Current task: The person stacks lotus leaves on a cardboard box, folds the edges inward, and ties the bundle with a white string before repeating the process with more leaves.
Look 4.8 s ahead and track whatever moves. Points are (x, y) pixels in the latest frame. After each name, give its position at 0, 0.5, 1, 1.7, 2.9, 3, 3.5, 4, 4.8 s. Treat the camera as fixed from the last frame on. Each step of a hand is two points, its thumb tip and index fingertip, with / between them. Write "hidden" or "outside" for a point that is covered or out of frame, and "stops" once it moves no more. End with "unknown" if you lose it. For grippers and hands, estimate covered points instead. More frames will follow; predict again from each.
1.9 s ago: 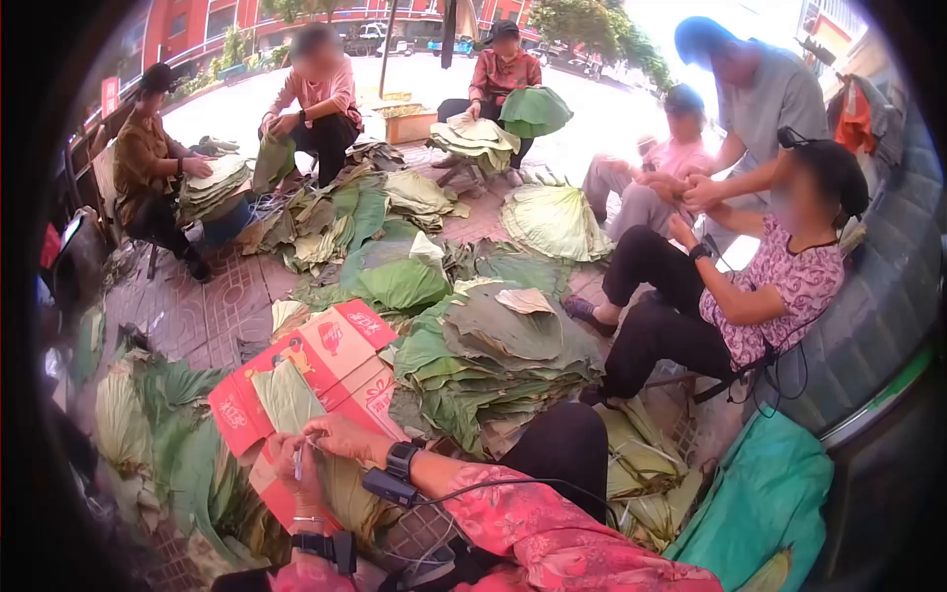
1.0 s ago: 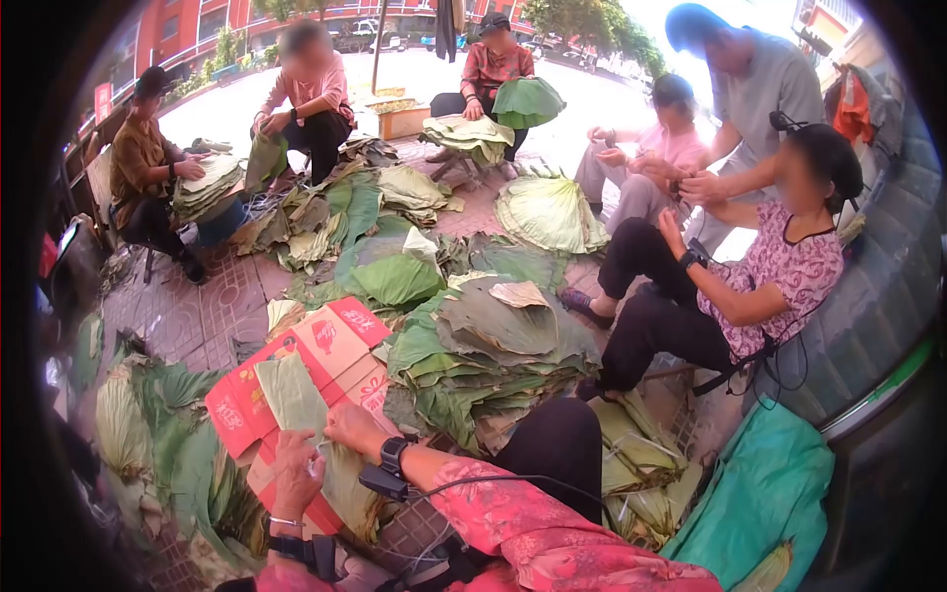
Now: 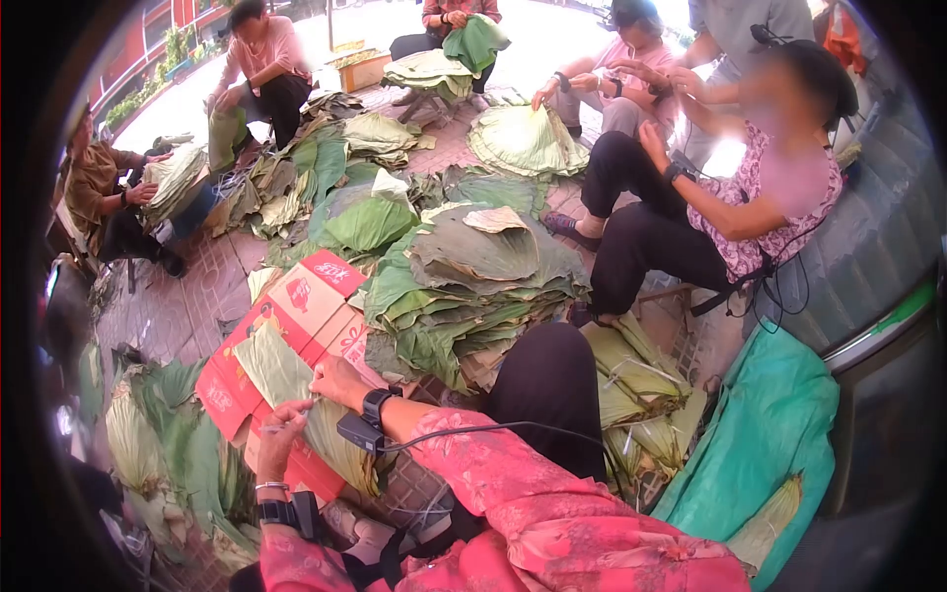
white tying string: (300, 411) (301, 379) (306, 369) (295, 405) (301, 401) (300, 401) (304, 411) (300, 404) (295, 399)
left hand: (301, 416)/(301, 427) (307, 407)/(305, 396) (306, 401)/(307, 397) (309, 406)/(306, 401) (306, 401)/(304, 396) (304, 400)/(303, 395) (304, 402)/(300, 401) (304, 408)/(297, 410) (318, 432)/(285, 416)
right hand: (312, 388)/(319, 384) (306, 400)/(313, 395) (302, 402)/(288, 398) (321, 406)/(321, 405) (314, 399)/(317, 395) (314, 395)/(315, 391) (314, 397)/(309, 394) (314, 390)/(318, 389) (300, 397)/(284, 364)

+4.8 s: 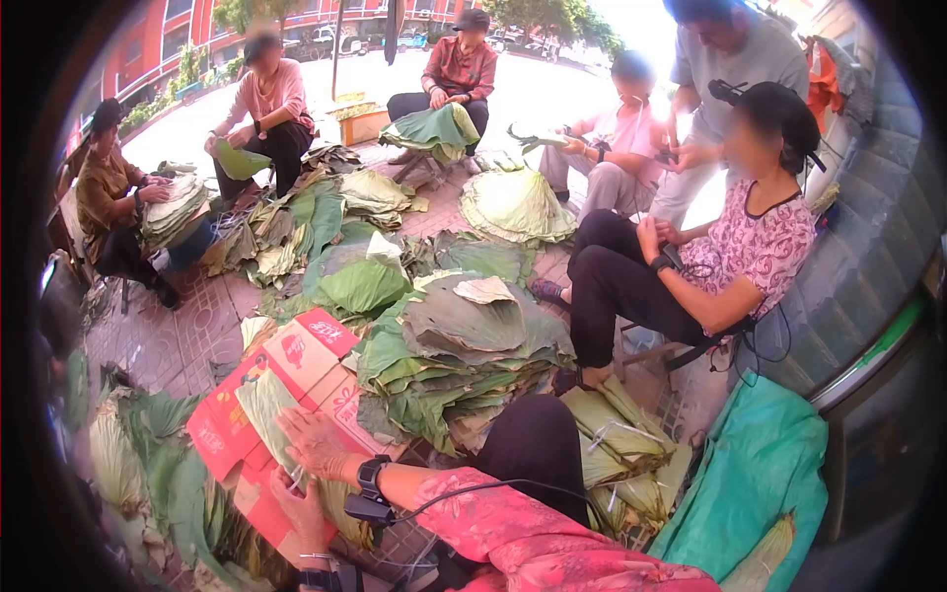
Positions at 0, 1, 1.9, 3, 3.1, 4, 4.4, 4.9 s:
pale green rolled lotus leaf bundle: (299, 453) (296, 419) (293, 417) (304, 443) (307, 442) (473, 404) (607, 410) (595, 460)
white tying string: (297, 475) (297, 475) (297, 475) (295, 453) (305, 452) (484, 368) (607, 411) hidden
left hand: (311, 484)/(278, 465) (322, 475)/(292, 453) (341, 495)/(307, 467) (329, 503)/(302, 487) (324, 503)/(302, 486) (337, 505)/(335, 478) (346, 510)/(344, 491) (359, 515)/(356, 501)
right hand: (295, 450)/(281, 418) (286, 434)/(281, 404) (281, 437)/(277, 407) (313, 456)/(308, 424) (315, 460)/(310, 420) (505, 342)/(498, 326) (628, 399)/(623, 401) (579, 406)/(585, 373)

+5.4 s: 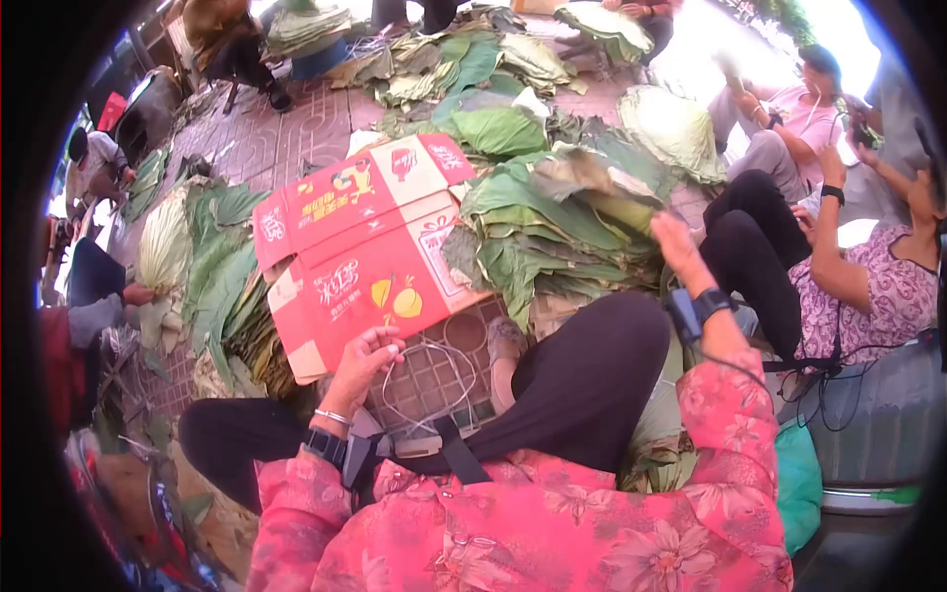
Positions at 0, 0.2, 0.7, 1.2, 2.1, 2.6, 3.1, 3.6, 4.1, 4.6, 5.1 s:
grey-brown dried lotus leaves: (595, 184) (637, 158) (622, 133) (342, 209) (358, 229) (356, 229) (375, 215) (359, 219) (352, 221) stops
left hand: (394, 347)/(397, 333) (394, 344)/(398, 331) (388, 335)/(393, 319) (314, 318)/(318, 304) (327, 305)/(329, 302) (320, 302)/(307, 287) (300, 266)/(283, 265) (290, 290)/(280, 288) (344, 279)/(335, 264) (353, 287)/(345, 273) (365, 302)/(348, 275)
right hand: (651, 224)/(651, 224) (701, 168)/(689, 171) (679, 103)/(678, 86) (380, 280)/(358, 275) (421, 238)/(431, 211) (354, 303)/(349, 261) (371, 234)/(374, 242) (334, 305)/(323, 286) (369, 272)/(366, 253) (441, 230)/(429, 210) (447, 233)/(440, 229)

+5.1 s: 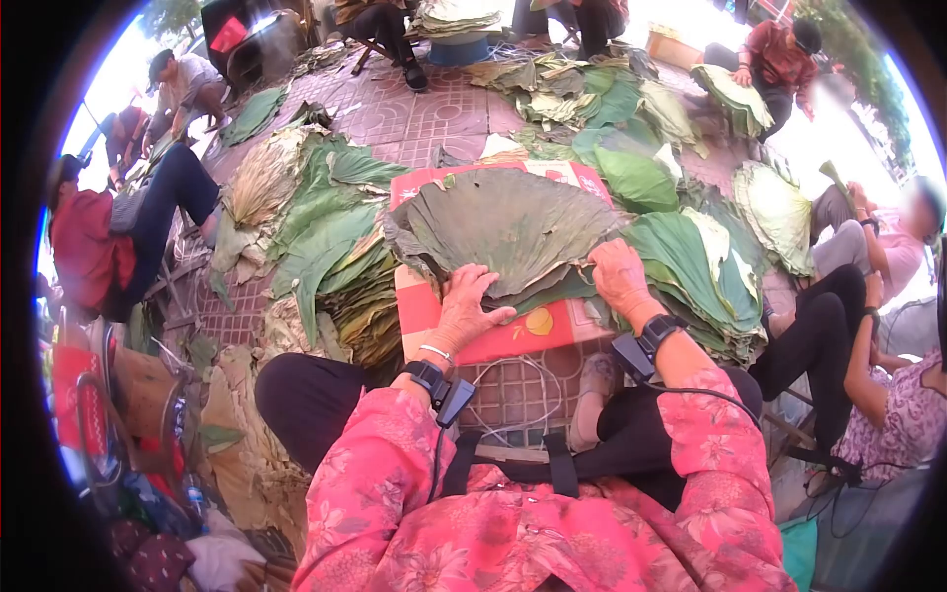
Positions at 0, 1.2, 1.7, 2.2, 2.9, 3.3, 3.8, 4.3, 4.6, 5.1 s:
grey-brown dried lotus leaves: (503, 232) (519, 239) (502, 253) stops
green lotus leaf with pale underside: (695, 262) (695, 262) (695, 262) (694, 252) (509, 224) (512, 225) (517, 224) (505, 237) (508, 237) (519, 239)
left hand: (506, 309)/(495, 278) (488, 306)/(449, 258) (486, 306)/(449, 258) (489, 305)/(448, 260) (485, 308)/(447, 261) (484, 270)/(449, 267) (465, 237)/(456, 245) (446, 264)/(447, 268) (445, 260)/(447, 268) (452, 248)/(449, 267)
right hand: (599, 268)/(594, 263) (517, 273)/(532, 239) (598, 249)/(608, 221) (752, 270)/(753, 277) (485, 304)/(491, 286) (491, 316)/(491, 291) (495, 317)/(493, 292) (539, 273)/(528, 253) (581, 269)/(577, 258) (559, 278)/(563, 251)

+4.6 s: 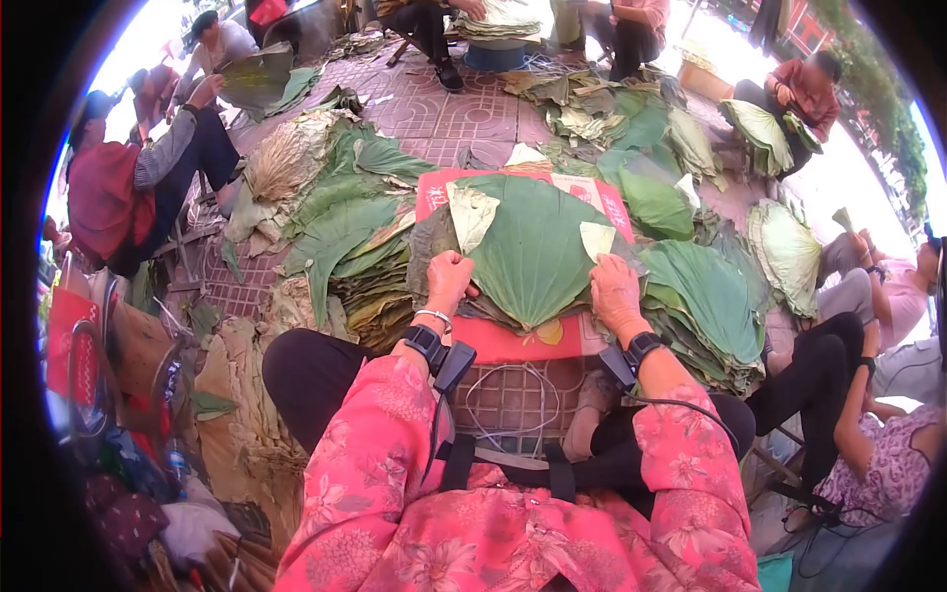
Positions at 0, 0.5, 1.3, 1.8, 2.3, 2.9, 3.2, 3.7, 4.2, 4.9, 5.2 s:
green lotus leaf with pale underside: (530, 246) (540, 249) (547, 248) (554, 244) (516, 247) (525, 251) (523, 254) (523, 254) (519, 250) (512, 247) (510, 246)
left hand: (466, 261)/(467, 268) (475, 249)/(469, 267) (482, 251)/(454, 244) (513, 243)/(501, 236) (432, 259)/(433, 264) (431, 243)/(409, 223) (509, 299)/(496, 263) (505, 301)/(494, 263) (501, 302)/(490, 263) stops
right hand: (596, 285)/(594, 274) (576, 292)/(583, 266) (529, 301)/(540, 272) (529, 301)/(540, 273) (534, 301)/(543, 272) (526, 301)/(537, 272) (544, 292)/(556, 261) (590, 313)/(596, 309) (586, 290)/(588, 292) (591, 279)/(605, 289) (594, 272)/(604, 273)

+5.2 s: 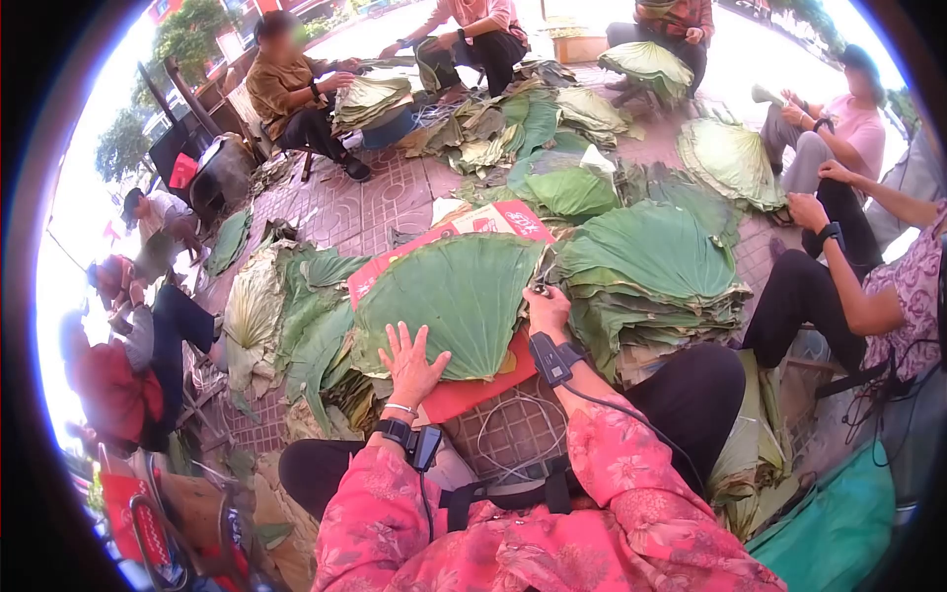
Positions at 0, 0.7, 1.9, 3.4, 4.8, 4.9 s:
grey-brown dried lotus leaves: (448, 308) (422, 325) (417, 339) (424, 310) (428, 320) (425, 319)
green lotus leaf with pale underside: (447, 302) (425, 315) (427, 323) (430, 311) stops
left hand: (444, 358)/(422, 327) (429, 311)/(433, 306) (370, 378)/(384, 377) (446, 342)/(438, 319) (381, 368)/(389, 377) (380, 364)/(389, 370)
right hand: (523, 289)/(534, 285) (470, 342)/(464, 334) (435, 339)/(433, 305) (459, 335)/(445, 308) (432, 346)/(426, 321) (432, 348)/(425, 322)

